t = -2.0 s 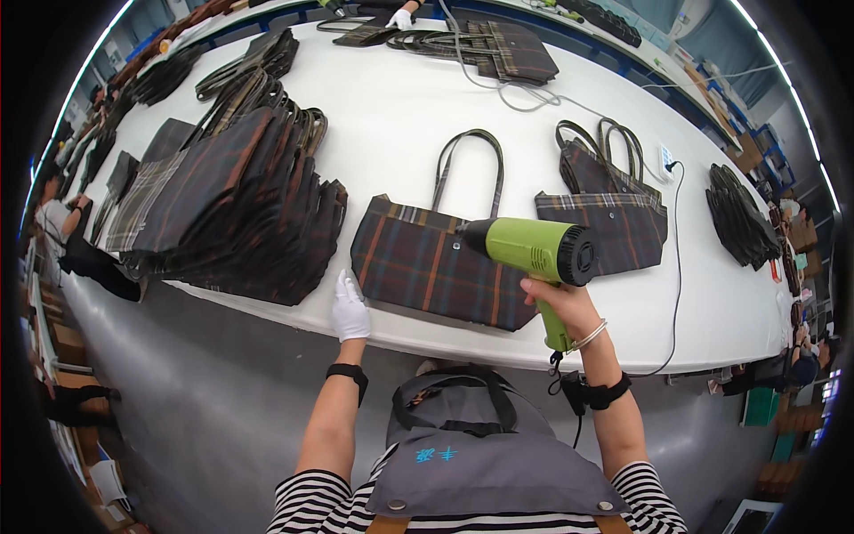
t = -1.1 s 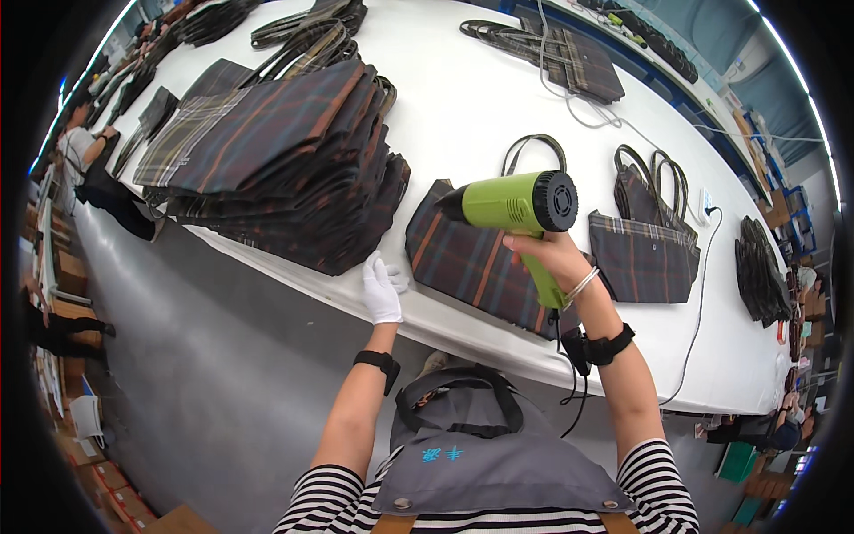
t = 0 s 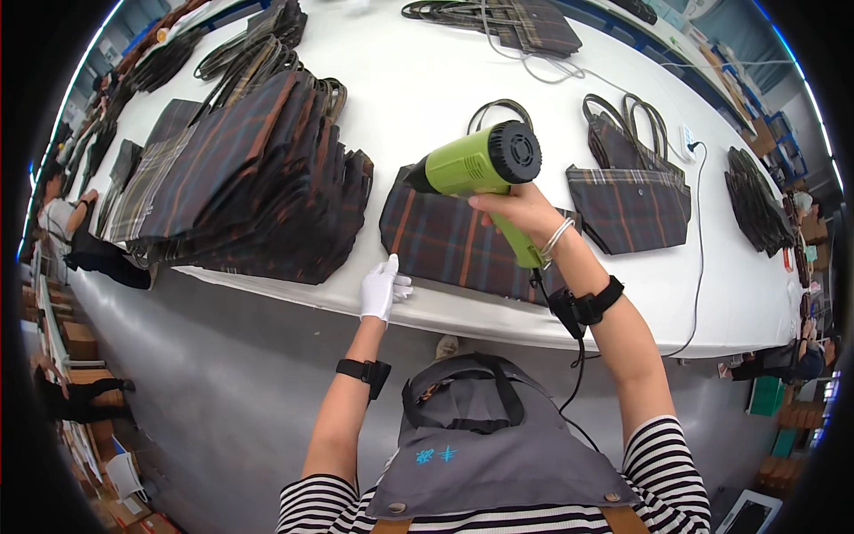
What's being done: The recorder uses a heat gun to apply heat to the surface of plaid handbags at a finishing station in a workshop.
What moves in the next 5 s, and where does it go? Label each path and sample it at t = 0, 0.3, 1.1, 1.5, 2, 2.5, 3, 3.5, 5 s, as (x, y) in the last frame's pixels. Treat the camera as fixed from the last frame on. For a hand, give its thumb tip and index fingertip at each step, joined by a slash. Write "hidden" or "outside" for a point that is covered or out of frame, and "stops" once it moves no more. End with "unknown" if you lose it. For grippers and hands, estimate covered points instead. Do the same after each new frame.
green heat gun: (474, 164) (580, 224) (668, 349) (654, 336) (610, 365) (603, 365) (638, 375) (690, 377) (614, 363)
dark plaid handbag: (467, 240) (495, 246) (591, 278) (607, 286) (597, 285) (586, 282) (610, 292) (590, 300) (525, 259)
left hand: (395, 256)/(401, 269) (409, 267)/(415, 281) (536, 263)/(517, 250) (534, 273)/(508, 265) (518, 277)/(497, 276) (513, 273)/(507, 252) (489, 327)/(499, 328) (503, 331)/(517, 308) (464, 276)/(455, 295)
right hand: (475, 202)/(476, 199) (573, 263)/(573, 253) (651, 374)/(651, 365) (639, 360)/(639, 353) (595, 404)/(605, 382) (588, 400)/(604, 379) (618, 404)/(620, 390) (668, 398)/(670, 388) (608, 396)/(607, 383)

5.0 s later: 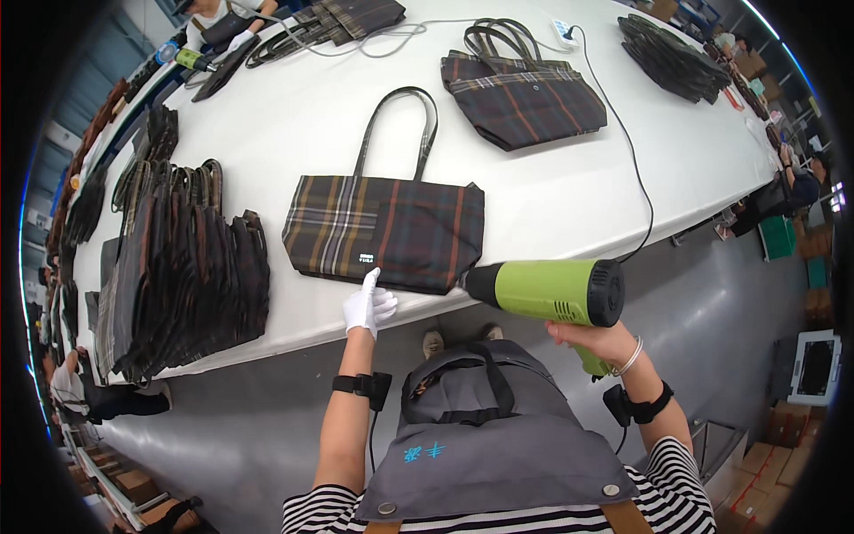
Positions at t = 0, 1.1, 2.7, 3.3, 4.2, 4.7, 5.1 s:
green heat gun: (544, 290) (505, 224) (375, 167) (357, 219) (628, 123) (659, 118) (707, 147)
dark plaid handbag: (384, 234) (359, 230) (326, 236) (320, 237) (296, 151) (123, 245) (133, 281)
left hand: (377, 270)/(383, 290) (330, 264)/(337, 279) (310, 279)/(319, 291) (317, 299)/(319, 297) (269, 132)/(262, 137) (76, 323)/(83, 326) (105, 357)/(118, 387)
right hand: (553, 328)/(549, 313) (513, 269)/(516, 264) (386, 211)/(391, 203) (383, 249)/(379, 235) (635, 163)/(625, 148) (645, 151)/(633, 133) (689, 180)/(679, 153)

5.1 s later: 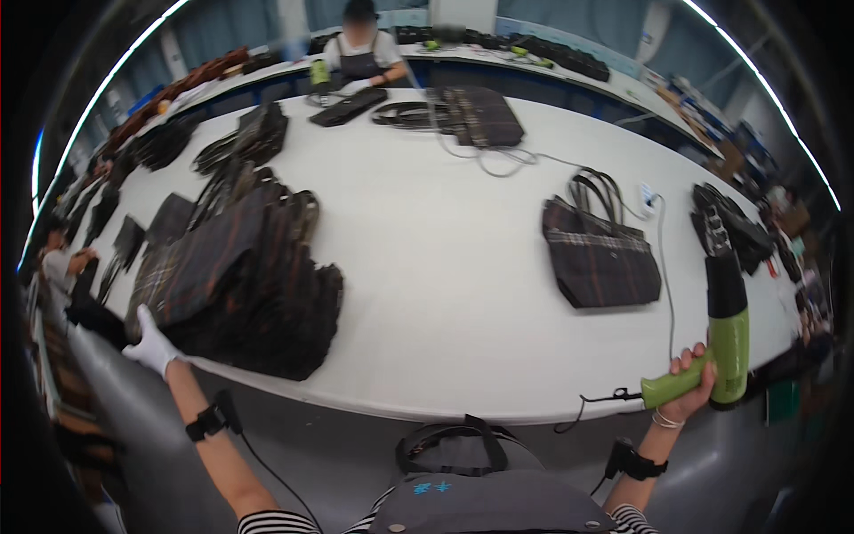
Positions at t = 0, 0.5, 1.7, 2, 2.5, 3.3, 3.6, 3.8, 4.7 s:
green heat gun: (727, 340) (733, 402) (640, 355) (637, 326) (636, 323) (639, 363) (624, 346) (624, 310) (595, 382)
dark plaid handbag: (603, 268) (603, 268) (485, 326) (488, 326) (488, 323) (489, 324) (485, 324) stops
left hand: (139, 307)/(135, 337) (530, 308)/(529, 320) (417, 336)/(414, 339) (461, 344)/(461, 353) (458, 343)/(458, 354) (460, 342)/(460, 353) (456, 343)/(459, 352) (438, 340)/(440, 347) (415, 347)/(414, 351)
right hand: (706, 365)/(705, 342) (713, 420)/(718, 398) (643, 383)/(640, 373) (628, 353)/(628, 351) (635, 352)/(634, 348) (636, 393)/(634, 386) (620, 376)/(619, 370) (615, 341)/(615, 337) (586, 421)/(589, 404)

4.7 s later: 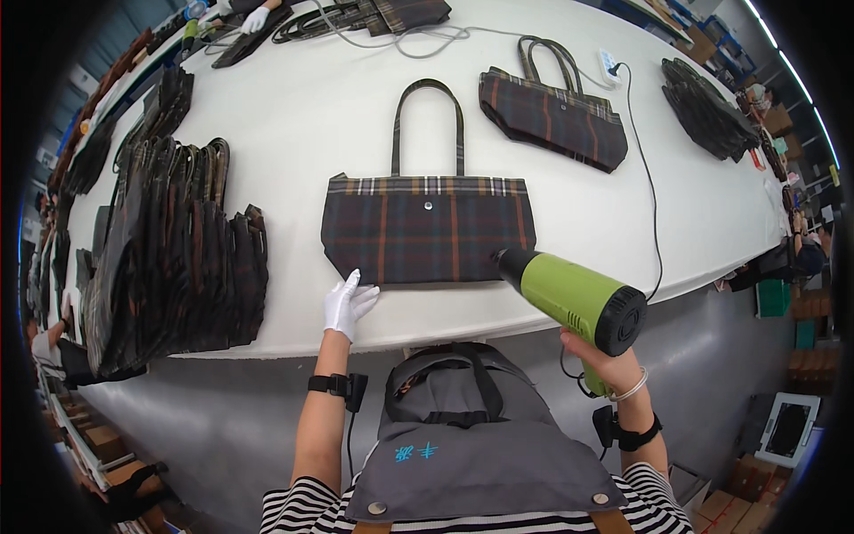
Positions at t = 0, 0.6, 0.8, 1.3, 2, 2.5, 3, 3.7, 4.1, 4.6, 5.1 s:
green heat gun: (571, 294) (539, 236) (514, 214) (457, 219) (454, 282) (358, 167) (497, 280) (615, 295) (619, 248) (609, 289) (570, 344)
dark plaid handbag: (427, 230) (427, 230) (426, 229) (415, 233) (426, 228) (426, 228) (426, 228) (464, 234) (466, 234) (470, 238) (473, 242)
left hand: (356, 273)/(359, 276) (351, 272)/(357, 276) (351, 273)/(357, 278) (353, 276)/(361, 277) (341, 287)/(351, 289) (340, 294)/(349, 296) (347, 282)/(331, 257) (445, 250)/(434, 254) (439, 250)/(438, 251) (441, 257)/(437, 258) (426, 279)/(415, 283)
right hand: (564, 346)/(567, 321) (528, 281)/(531, 273) (512, 254)/(515, 245) (461, 264)/(462, 252) (463, 332)/(465, 301) (366, 207)/(373, 200) (497, 332)/(509, 296) (599, 326)/(600, 318) (602, 281)/(602, 274) (599, 324)/(601, 317) (556, 386)/(561, 368)

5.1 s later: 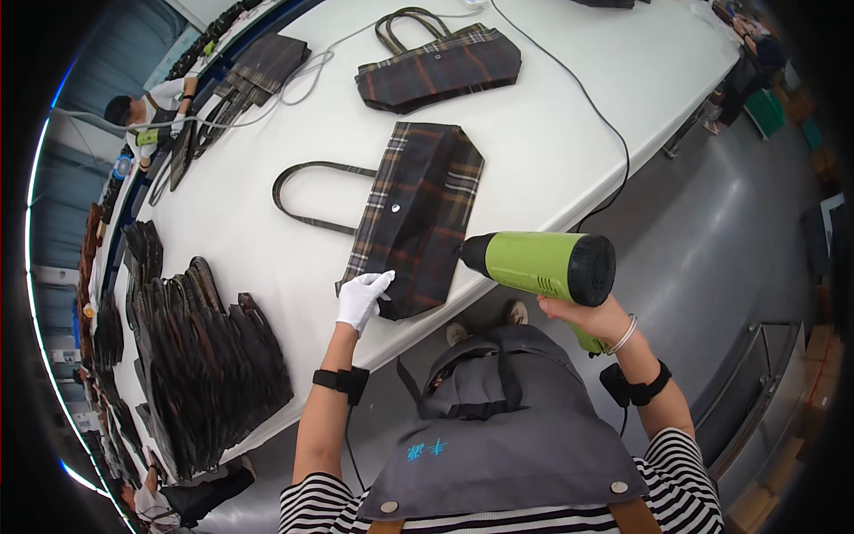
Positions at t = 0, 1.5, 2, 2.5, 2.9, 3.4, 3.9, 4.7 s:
green heat gun: (536, 263) (652, 169) (502, 270) (496, 265) (476, 253) (496, 264) (442, 192) (395, 231)
dark plaid handbag: (416, 220) (296, 236) (341, 278) (346, 282) (345, 286) (345, 284) (350, 281) (340, 286)
left hand: (392, 275)/(389, 283) (326, 278)/(338, 266) (371, 319)/(397, 339) (352, 314)/(362, 329) (360, 316)/(374, 328) (322, 321)/(331, 338) (315, 322)/(330, 334) (309, 331)/(324, 340)
right hand: (543, 312)/(543, 292) (639, 211)/(635, 191) (523, 312)/(511, 288) (513, 305)/(507, 280) (496, 295)/(492, 282) (510, 310)/(508, 288) (457, 236)/(458, 225) (415, 269)/(418, 261)

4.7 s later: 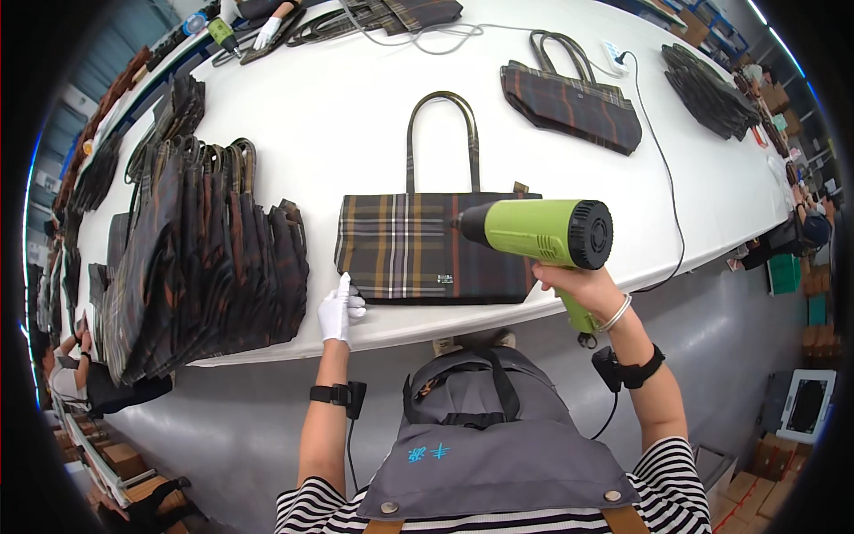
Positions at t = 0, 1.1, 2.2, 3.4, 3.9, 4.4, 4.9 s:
green heat gun: (536, 230) (400, 178) (621, 284) (721, 202) (752, 238) (764, 315) (757, 371)
dark plaid handbag: (438, 248) (415, 255) (441, 246) (138, 282) (147, 262) stops
left hand: (345, 275)/(354, 291) (317, 304)/(328, 313) (394, 272)/(349, 301) (117, 342)/(107, 352) (99, 352)/(100, 391) (516, 151)/(508, 124) (538, 121)/(544, 111)
right hand: (540, 271)/(541, 265) (412, 220)/(414, 213) (634, 326)/(629, 309) (704, 231)/(696, 215) (734, 265)/(730, 236) (746, 332)/(749, 312) (740, 384)/(743, 371)

